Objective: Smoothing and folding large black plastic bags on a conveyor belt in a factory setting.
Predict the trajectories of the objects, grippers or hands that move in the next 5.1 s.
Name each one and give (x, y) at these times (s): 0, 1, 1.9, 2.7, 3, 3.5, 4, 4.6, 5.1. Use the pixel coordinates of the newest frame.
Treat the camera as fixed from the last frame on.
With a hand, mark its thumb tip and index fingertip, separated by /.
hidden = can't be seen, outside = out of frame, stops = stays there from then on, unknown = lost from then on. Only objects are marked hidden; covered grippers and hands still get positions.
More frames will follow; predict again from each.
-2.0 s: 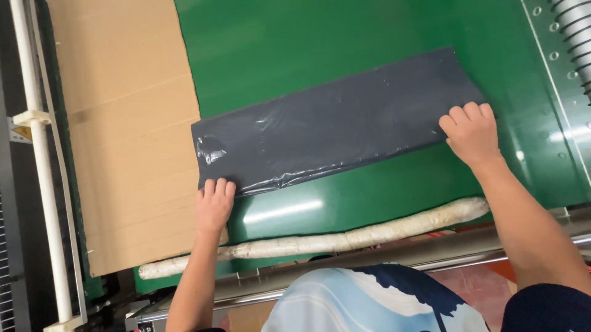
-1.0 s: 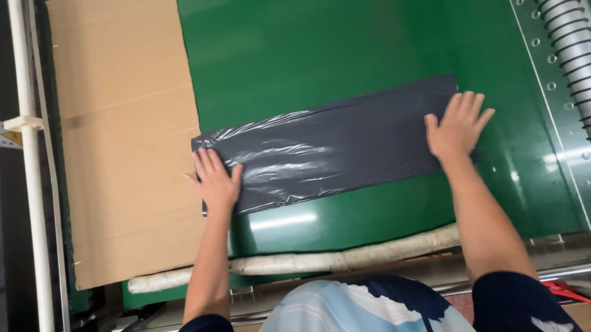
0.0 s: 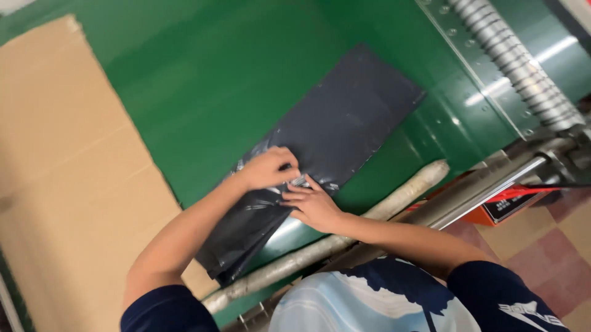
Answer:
folded black plastic bag bundle: (314, 152) (352, 125) (342, 144) (572, 331) outside outside outside outside outside
left hand: (301, 173)/(297, 170) (295, 138)/(289, 147) (334, 91)/(321, 85) (434, 241)/(426, 211) (541, 305)/(500, 252) outside outside outside outside
right hand: (287, 213)/(283, 203) (364, 170)/(364, 174) (370, 117)/(386, 88) outside outside outside outside outside outside

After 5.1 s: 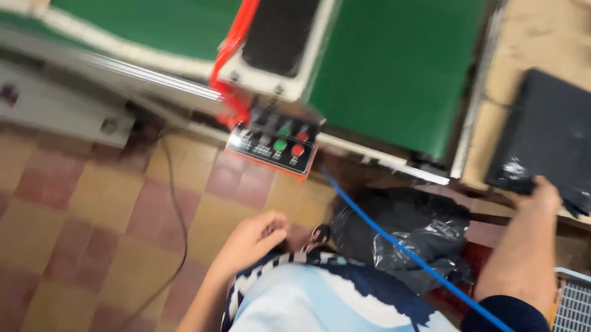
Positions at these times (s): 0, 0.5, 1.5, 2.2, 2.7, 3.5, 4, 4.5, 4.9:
folded black plastic bag bundle: (549, 138) hidden hidden hidden hidden (420, 47) stops
long white wrapped stick: (102, 41) (102, 41) (86, 26) outside outside (183, 24) (193, 35) (187, 15) outside
left hand: (283, 235)/(287, 231) (178, 227)/(188, 221) outside outside outside outside (169, 49)/(186, 24) (158, 34)/(177, 21) outside
right hand: (532, 175)/(538, 175) (338, 267)/(344, 262) (145, 56)/(139, 38) (78, 36)/(89, 10) outside (181, 39)/(201, 26) (177, 49)/(200, 29) (171, 37)/(195, 11) (94, 18)/outside

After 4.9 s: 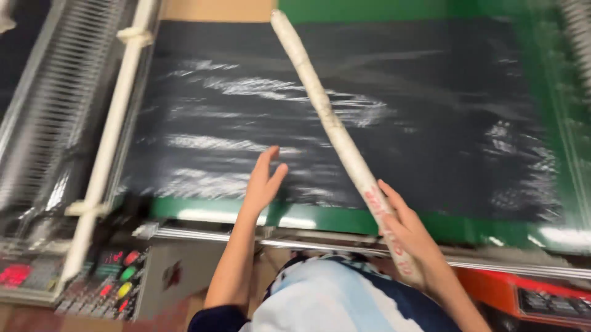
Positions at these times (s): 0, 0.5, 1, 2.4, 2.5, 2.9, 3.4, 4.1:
long white wrapped stick: (349, 155) (198, 187) (373, 163) (247, 170) (289, 162) (501, 209) (399, 157) (234, 177)
large flat black plastic bags: (332, 115) (332, 115) (316, 121) (338, 120) (338, 120) (323, 119) (333, 118) (333, 118)
left hand: (284, 167)/(278, 148) (152, 163)/(140, 155) (244, 117)/(229, 107) (183, 125)/(172, 119) (203, 119)/(191, 112) (265, 119)/(249, 106) (246, 116)/(232, 103) (172, 129)/(156, 120)
right hand: (388, 216)/(380, 181) (264, 225)/(244, 207) (380, 185)/(378, 164) (295, 207)/(280, 186) (327, 203)/(314, 179) (496, 216)/(511, 192) (408, 205)/(410, 172) (288, 219)/(270, 196)

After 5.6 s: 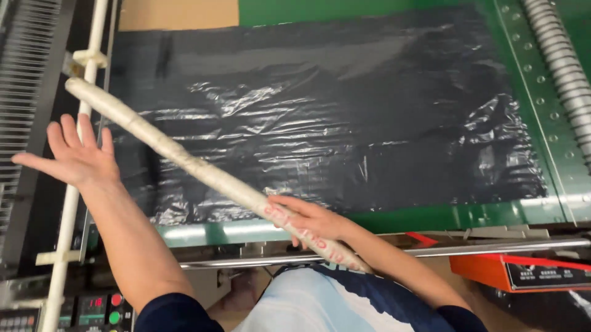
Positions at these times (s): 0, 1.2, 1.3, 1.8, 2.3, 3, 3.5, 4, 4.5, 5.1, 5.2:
long white wrapped stick: (222, 182) (457, 149) (398, 148) (213, 192) (480, 204) (524, 224) (250, 156) (471, 182) (397, 172) (278, 157) (222, 180)
large flat black plastic bags: (319, 120) (319, 120) (319, 120) (319, 120) (302, 132) (308, 130) (323, 121) (296, 124) (295, 127) (308, 126) (308, 126)
left hand: (21, 160)/(55, 124) (148, 95)/(177, 87) (106, 112)/(141, 95) (77, 166)/(94, 149) (334, 175)/(332, 147) (404, 208)/(406, 203) (166, 128)/(176, 131) (245, 120)/(226, 107) (267, 130)/(246, 112) (177, 139)/(157, 124) (154, 143)/(134, 131)
right hand: (291, 221)/(273, 198) (467, 194)/(466, 166) (420, 188)/(416, 160) (279, 227)/(261, 205) (475, 238)/(479, 206) (529, 219)/(531, 197) (324, 224)/(310, 197) (462, 205)/(473, 185) (411, 209)/(410, 200) (339, 229)/(329, 202) (308, 238)/(292, 215)

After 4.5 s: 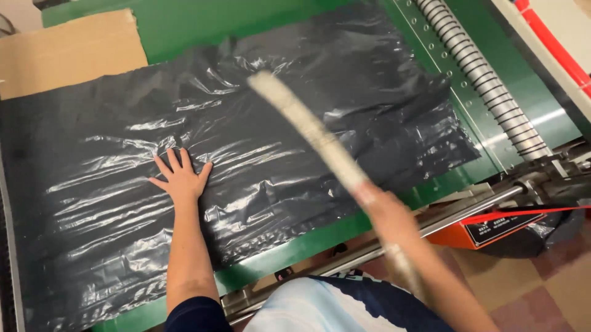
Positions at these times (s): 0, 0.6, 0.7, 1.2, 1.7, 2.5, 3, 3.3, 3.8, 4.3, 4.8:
long white wrapped stick: (346, 171) (226, 195) (171, 239) (414, 164) (372, 149) (213, 218) (426, 171) (388, 159) (168, 250) (276, 189) (407, 171)
large flat black plastic bags: (235, 157) (247, 154) (247, 154) (236, 171) (224, 183) (224, 183) (237, 166) (240, 165) (259, 163) (240, 171) (236, 155)
left hand: (210, 163)/(183, 151) (107, 210)/(75, 203) (78, 225)/(47, 221) (206, 192)/(182, 178) (203, 190)/(179, 178) (121, 223)/(101, 217) (211, 187)/(186, 175) (212, 186)/(188, 174) (74, 245)/(58, 233) (127, 192)/(107, 190) (190, 170)/(164, 162)
right hand: (369, 202)/(366, 193) (308, 246)/(290, 222) (280, 267)/(258, 249) (418, 184)/(419, 162) (384, 194)/(385, 165) (285, 251)/(264, 231) (428, 194)/(430, 170) (398, 199)/(398, 170) (268, 268)/(243, 251) (310, 225)/(300, 203) (406, 186)/(409, 165)

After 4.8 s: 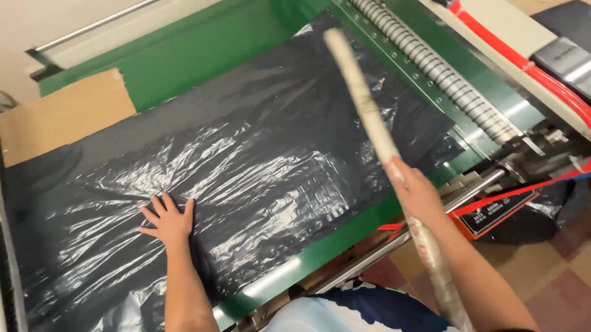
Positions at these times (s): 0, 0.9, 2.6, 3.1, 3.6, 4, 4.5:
long white wrapped stick: (392, 166) (167, 279) (421, 132) (219, 228) (307, 169) (378, 155) (315, 161)
large flat black plastic bags: (226, 175) (421, 99) (421, 99) (421, 99) (421, 99) (421, 99) hidden
large flat black plastic bag: hidden hidden hidden (70, 263) (218, 181) (222, 178) (223, 168)
left hand: (190, 199)/(165, 195) (45, 317)/(72, 264) unknown
right hand: (394, 180)/(394, 160) (266, 280)/(241, 268) (431, 169)/(433, 144) (304, 241)/(275, 228) (332, 189)/(317, 170) (386, 172)/(377, 149) (350, 197)/(340, 170)

